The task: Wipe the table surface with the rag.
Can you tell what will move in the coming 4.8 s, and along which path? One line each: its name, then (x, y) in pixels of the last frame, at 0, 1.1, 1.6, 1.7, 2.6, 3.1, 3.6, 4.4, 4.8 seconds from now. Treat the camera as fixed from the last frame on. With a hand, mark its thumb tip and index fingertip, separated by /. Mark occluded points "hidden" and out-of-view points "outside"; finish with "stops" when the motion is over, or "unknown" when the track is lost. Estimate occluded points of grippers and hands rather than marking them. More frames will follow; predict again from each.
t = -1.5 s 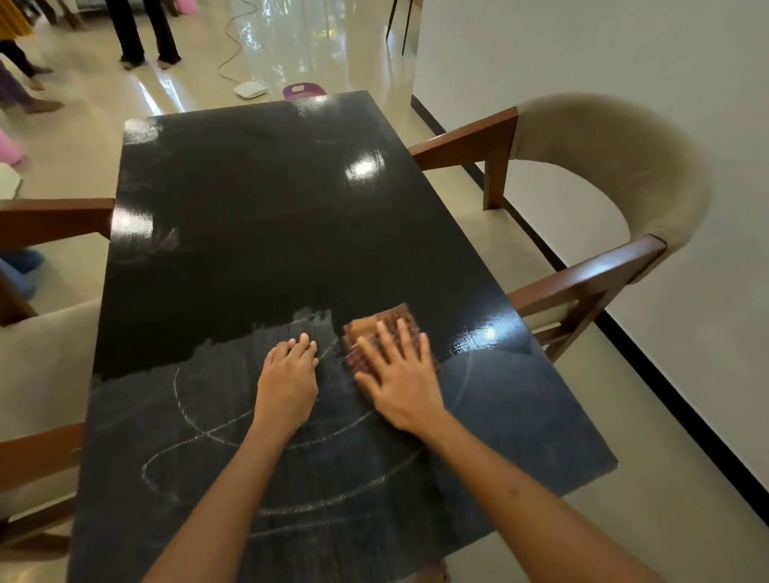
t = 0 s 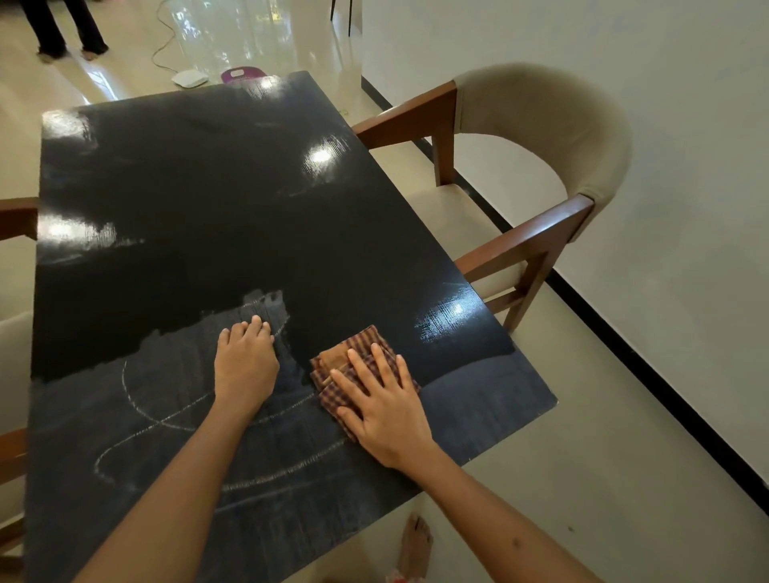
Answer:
checkered rag: (358, 375) (389, 406) (480, 390) (512, 378) (315, 290) (118, 347) (225, 307) (42, 390) (122, 367)
left hand: (264, 341)/(260, 326) (262, 341)/(256, 338) (261, 342)/(256, 333) (257, 343)/(253, 334) (189, 364)/(188, 357) (76, 424)/(81, 419) (81, 423)/(83, 416) outside (3, 452)/(9, 434)
right hand: (340, 403)/(336, 369) (368, 443)/(365, 403) (471, 427)/(467, 389) (503, 401)/(503, 370) (286, 307)/(297, 278) (85, 382)/(92, 350) (193, 332)/(211, 302) outside (94, 402)/(104, 363)

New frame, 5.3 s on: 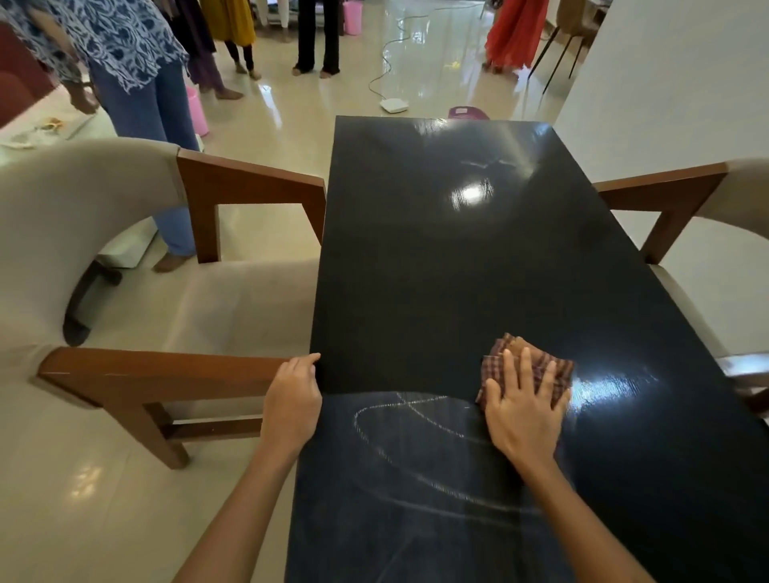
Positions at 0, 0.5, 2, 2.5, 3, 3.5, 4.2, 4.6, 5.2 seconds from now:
checkered rag: (525, 373) (342, 392) (334, 465) (422, 474) (516, 498) (363, 515) (313, 527) (329, 537) (538, 551)
left hand: (306, 365)/(312, 353) (297, 357)/(305, 349) (326, 324)/(315, 349) (337, 323)/(317, 347) (333, 328)/(318, 334) (335, 336)/(318, 347) (336, 341)/(319, 356) (341, 344)/(322, 356) (339, 347)/(316, 359)
right hand: (491, 378)/(508, 348) (293, 419)/(304, 378) (287, 519)/(295, 469) (397, 534)/(396, 469) (499, 547)/(487, 488) (349, 578)/(330, 524) outside/(268, 555) outside/(296, 567) outside

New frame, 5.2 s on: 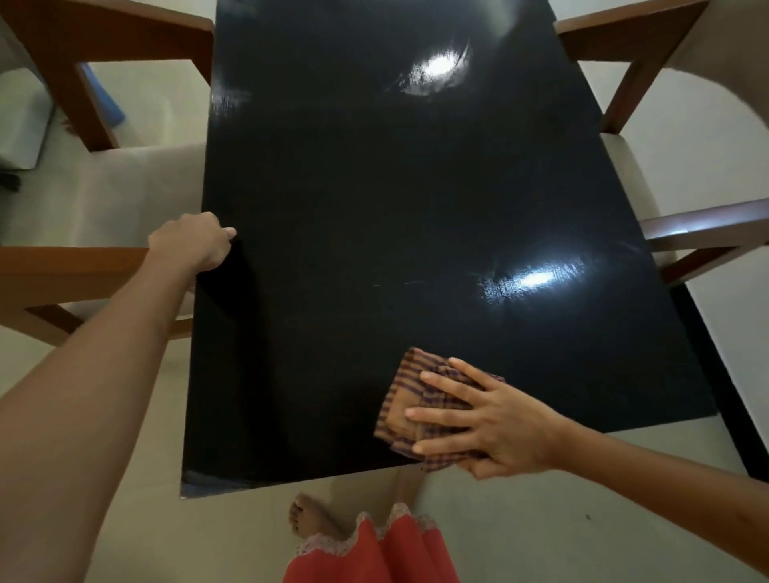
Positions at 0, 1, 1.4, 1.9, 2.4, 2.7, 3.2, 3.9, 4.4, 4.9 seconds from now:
checkered rag: (430, 406) (416, 288) (386, 220) (374, 250) (495, 209) (553, 201) (642, 165) outside outside outside
left hand: (229, 232)/(204, 247) (230, 230)/(196, 221) (235, 231)/(194, 216) (242, 231)/(196, 218) (492, 164)/(447, 152) (555, 188)/(544, 177) (649, 142)/(636, 128) outside outside outside
right hand: (455, 456)/(409, 434) (420, 325)/(394, 296) (371, 249)/(360, 218) (373, 287)/(352, 257) (523, 170)/(510, 186) (625, 116)/(553, 170) (670, 153)/(656, 149) outside outside outside

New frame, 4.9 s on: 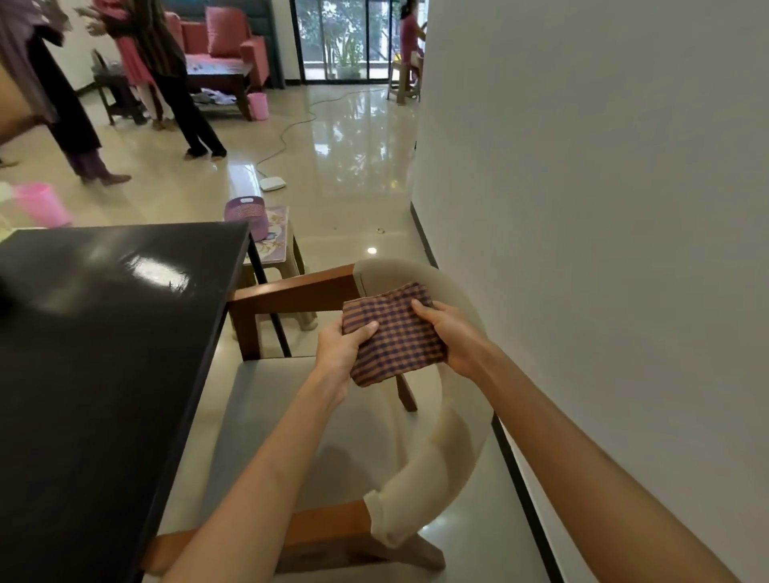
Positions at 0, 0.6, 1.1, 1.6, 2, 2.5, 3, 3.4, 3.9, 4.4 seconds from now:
checkered rag: (393, 334) (338, 276) (297, 271) (287, 258) (277, 249) (268, 238) (264, 216) (263, 203) (263, 163) (244, 159)
left hand: (376, 323)/(369, 312) (318, 265)/(310, 262) (281, 262)/(274, 268) (271, 249)/(265, 255) (260, 239)/(256, 242) (251, 231)/(246, 235) (250, 207)/(246, 215) (248, 194)/(248, 199) (252, 156)/(251, 160) (234, 152)/(234, 159)
right hand: (413, 304)/(403, 307) (349, 247)/(344, 254) (301, 241)/(300, 250) (290, 233)/(288, 242) (279, 225)/(276, 232) (266, 217)/(261, 224) (263, 198)/(261, 206) (259, 189)/(255, 196) (260, 155)/(258, 159) (242, 151)/(239, 157)

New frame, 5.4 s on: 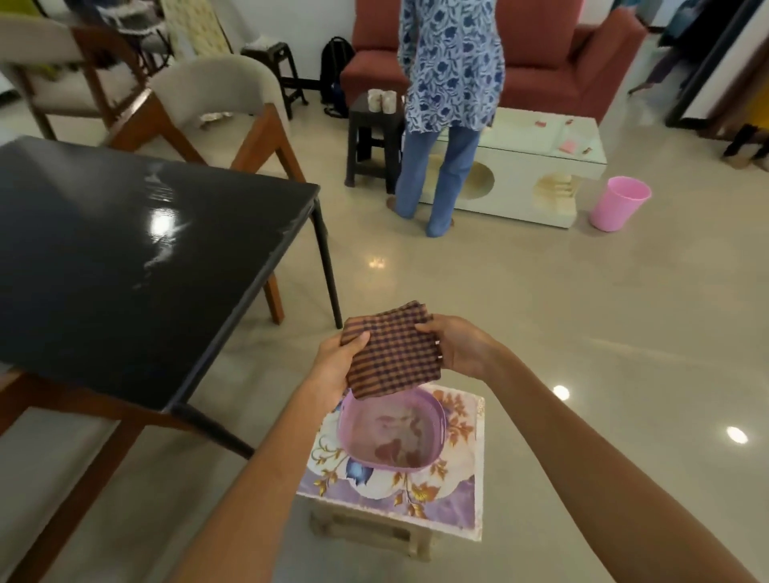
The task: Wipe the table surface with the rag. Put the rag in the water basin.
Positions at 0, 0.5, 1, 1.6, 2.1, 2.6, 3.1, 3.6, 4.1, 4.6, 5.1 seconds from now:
checkered rag: (392, 350) (358, 313) (366, 343) (390, 413) (393, 406) (394, 410) (394, 410) (394, 410) (394, 410) (394, 410) hidden
floral table mat: (396, 457) (396, 457) (396, 457) (396, 457) (396, 457) (396, 457) (392, 448) (393, 438) (359, 327) (349, 280) (374, 416)
floral table mat: hidden hidden hidden (359, 364) (359, 364) (359, 364) (369, 369) (373, 362) (335, 291) (336, 221) (477, 415)
left hand: (369, 334)/(373, 333) (329, 312)/(334, 317) (352, 366)/(347, 363) (387, 445)/(369, 435) (381, 443)/(365, 436) (374, 465)/(364, 474) (379, 471)/(377, 474) (380, 475)/(380, 476) (382, 471)/(384, 469) (348, 450)/(361, 441) (357, 477)/(352, 479)
right hand: (417, 329)/(405, 328) (370, 294)/(362, 299) (370, 340)/(355, 347) (383, 394)/(381, 399) (371, 388)/(372, 395) (372, 385)/(375, 372) (399, 388)/(399, 382) (400, 393)/(399, 388) (359, 298)/(365, 300) (357, 250)/(355, 251) (390, 365)/(390, 358)

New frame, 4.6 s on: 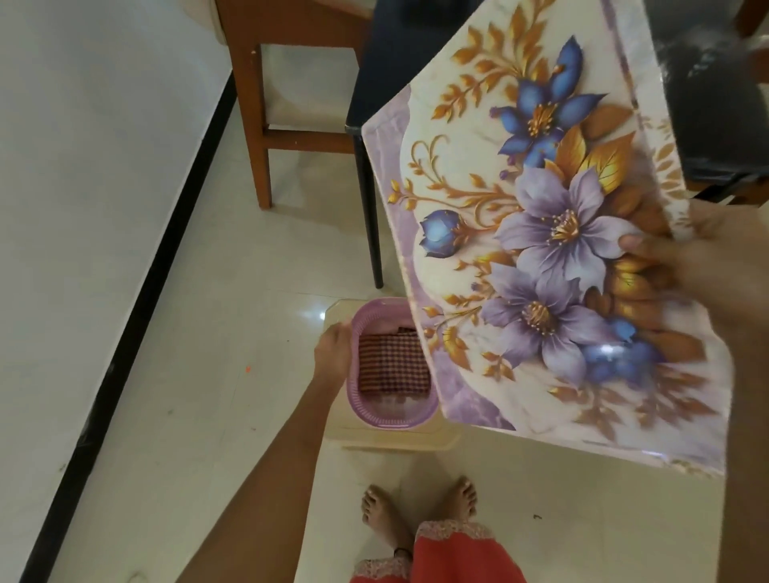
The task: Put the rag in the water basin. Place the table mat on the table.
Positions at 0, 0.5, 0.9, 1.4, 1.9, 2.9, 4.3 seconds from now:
floral table mat: (547, 240) (403, 354) (396, 358) (395, 355) (395, 357) (441, 321) outside
floral table mat: (663, 156) (401, 494) (397, 492) (394, 489) (394, 489) (350, 470) (495, 241)
left hand: (346, 321)/(361, 335) (323, 337)/(325, 334) (329, 354)/(326, 352) (337, 356)/(324, 349) (342, 357)/(320, 350) (329, 312)/(314, 306) (520, 36)/(518, 28)
right hand: (618, 233)/(614, 230) (462, 358)/(469, 356) (443, 366)/(470, 335) (468, 341)/(473, 340) (444, 348)/(468, 350) (512, 327)/(521, 322) (695, 45)/(698, 18)

